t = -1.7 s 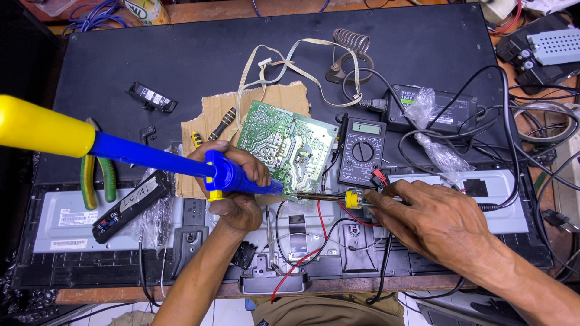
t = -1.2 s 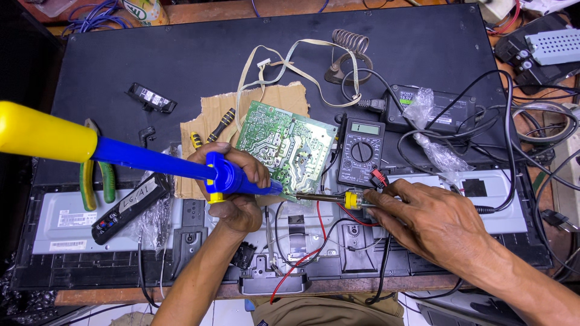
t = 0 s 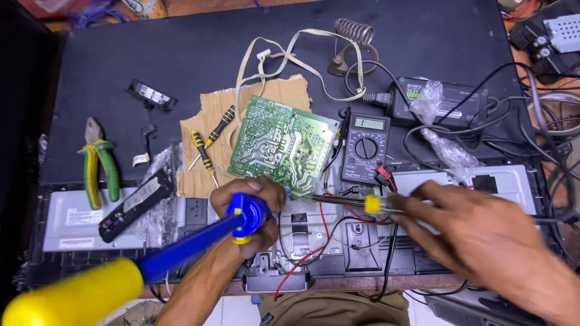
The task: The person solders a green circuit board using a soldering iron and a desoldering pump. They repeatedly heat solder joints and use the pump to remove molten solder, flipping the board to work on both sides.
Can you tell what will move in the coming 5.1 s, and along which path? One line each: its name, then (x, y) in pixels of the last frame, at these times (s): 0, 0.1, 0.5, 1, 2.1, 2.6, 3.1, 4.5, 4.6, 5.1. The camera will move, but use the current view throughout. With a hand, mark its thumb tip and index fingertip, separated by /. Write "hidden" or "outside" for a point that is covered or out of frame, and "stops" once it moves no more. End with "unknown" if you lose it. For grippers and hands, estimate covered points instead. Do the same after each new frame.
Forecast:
blue and yellow desoldering pump: (236, 220) (228, 219) (198, 230) (322, 297) (321, 289) (229, 230) (213, 201) (245, 147) stops
soldering iron with yellow collar: (372, 205) (393, 204) (420, 171) (340, 205) (367, 131) (298, 176) (310, 155) (314, 140) (313, 140) (317, 148)
green circuit board: (284, 146) (284, 146) (284, 146) (284, 146) (284, 146) (283, 151) (281, 144) (283, 132) stops
left hand: (250, 255)/(253, 191) (239, 245)/(245, 191) (249, 271)/(220, 211) (311, 318)/(319, 283) (337, 318)/(331, 284) (256, 235)/(248, 215) (234, 204)/(211, 183) (273, 161)/(248, 136) stops
right hand: (404, 226)/(390, 202) (429, 224)/(417, 197) (435, 216)/(431, 157) (355, 241)/(336, 223) (358, 167)/(345, 149) (310, 218)/(320, 190) (303, 192)/(321, 161) (300, 186)/(323, 154) (301, 186)/(321, 153) (315, 193)/(329, 162)

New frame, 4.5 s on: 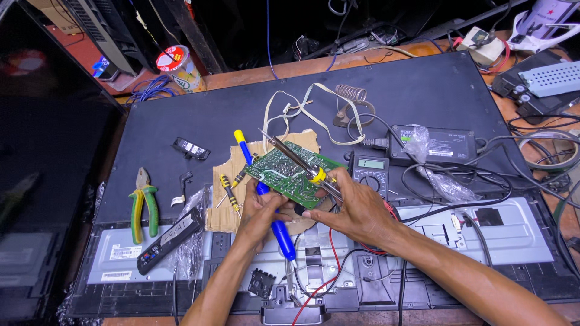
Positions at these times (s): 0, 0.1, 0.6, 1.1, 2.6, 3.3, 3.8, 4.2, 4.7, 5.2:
soldering iron with yellow collar: (318, 177) (317, 177) (321, 183) (357, 208) (349, 201) (350, 206) (350, 207) (360, 189) (321, 167) (314, 179)
left hand: (287, 198)/(266, 178) (285, 197)/(267, 177) (285, 200)/(266, 178) (284, 204)/(266, 181) (280, 203)/(262, 178) (282, 202)/(271, 184) (283, 206)/(282, 189) (285, 208)/(284, 194) (297, 186)/(281, 165) (297, 187)/(281, 163)
right hand: (308, 216)/(326, 188) (309, 215)/(324, 188) (321, 221)/(332, 195) (374, 217)/(371, 203) (366, 213)/(361, 192) (364, 217)/(364, 196) (367, 219)/(364, 197) (372, 203)/(372, 185) (320, 191)/(330, 178) (315, 191)/(322, 191)

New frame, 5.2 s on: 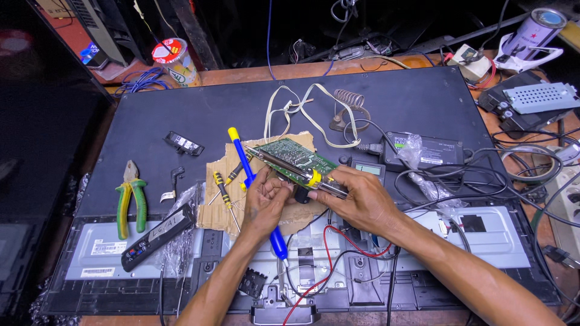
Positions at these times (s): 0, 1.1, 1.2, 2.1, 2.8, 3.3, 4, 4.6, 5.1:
blue and yellow desoldering pump: (251, 181) (231, 217) (259, 254) (336, 321) (297, 307) (214, 251) (182, 225) (216, 203) (227, 193)
soldering iron with yellow collar: (314, 179) (329, 168) (361, 155) (349, 197) (348, 190) (347, 223) (340, 225) (338, 237) (340, 249)
green circuit board: (295, 163) (290, 187) stops
left hand: (294, 187)/(278, 163) (238, 241)/(228, 238) (261, 273)/(251, 256) outside/(332, 297) (297, 325)/(302, 304) (202, 274)/(227, 239) (187, 234)/(185, 204) (195, 226)/(220, 181) (226, 218)/(235, 176)
right hand: (314, 191)/(322, 192) (329, 194)/(332, 191) (357, 184)/(354, 171) (367, 214)/(348, 225) (361, 203)/(353, 186) (365, 233)/(366, 220) (356, 234)/(357, 224) (354, 257)/(355, 232) (353, 271)/(361, 256)

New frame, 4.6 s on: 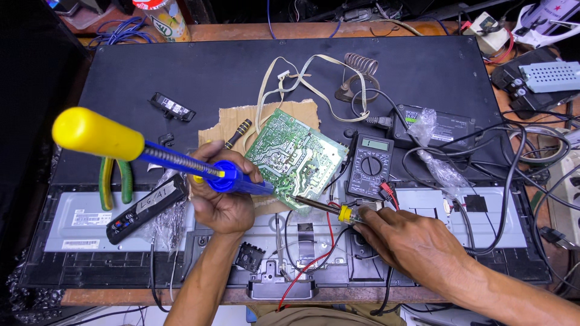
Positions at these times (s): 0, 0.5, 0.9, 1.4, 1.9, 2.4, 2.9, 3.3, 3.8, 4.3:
blue and yellow desoldering pump: (217, 174) (231, 162) (223, 173) (222, 175) (216, 180) (223, 180) (247, 199) (208, 211) (322, 306) (352, 309)
soldering iron with yellow collar: (345, 214) (343, 225) (338, 232) (335, 233) (337, 235) (336, 235) (353, 239) (402, 202) (360, 212) (320, 241)
left hand: (194, 199)/(220, 148) (231, 192)/(238, 143) (232, 205)/(227, 152) (231, 208)/(223, 154) (215, 217)/(218, 158) (221, 216)/(226, 158) (259, 192)/(255, 176) (211, 249)/(214, 189) outside/(322, 284) outside/(348, 273)
right hand: (361, 235)/(363, 208) (356, 247)/(365, 232) (350, 253)/(362, 241) (347, 255)/(357, 239) (347, 257)/(359, 241) (348, 257)/(356, 240) (364, 266)/(370, 242) (422, 238)/(441, 221) (380, 232)/(352, 230) (325, 256)/(319, 257)

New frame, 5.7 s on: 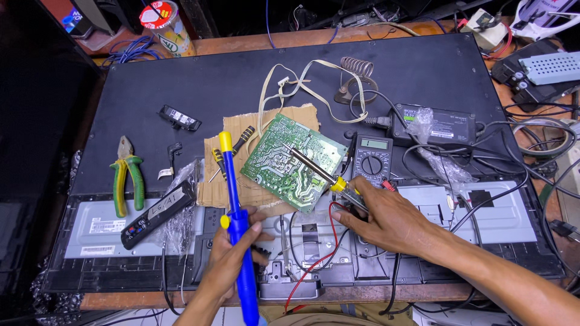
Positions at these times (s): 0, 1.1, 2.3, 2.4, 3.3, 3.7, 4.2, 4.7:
blue and yellow desoldering pump: (238, 225) (286, 145) (280, 127) (276, 134) (241, 177) (245, 180) stops
soldering iron with yellow collar: (339, 186) (356, 106) (360, 93) (358, 99) (349, 207) (358, 208) (357, 199) (357, 198)
green circuit board: (294, 162) (301, 133) (302, 124) (298, 128) (293, 156) (296, 157) (302, 156) (302, 157)
left hand: (259, 226)/(256, 207) (304, 147)/(289, 129) (301, 134)/(255, 99) (292, 143)/(249, 108) (266, 184)/(249, 168) (268, 186)/(246, 156) stops
right hand: (335, 216)/(350, 200) (329, 142)/(350, 127) (329, 134)/(350, 117) (326, 145)/(349, 123) (360, 223)/(367, 214) (371, 222)/(370, 206) (370, 206)/(366, 194) (369, 206)/(367, 194)

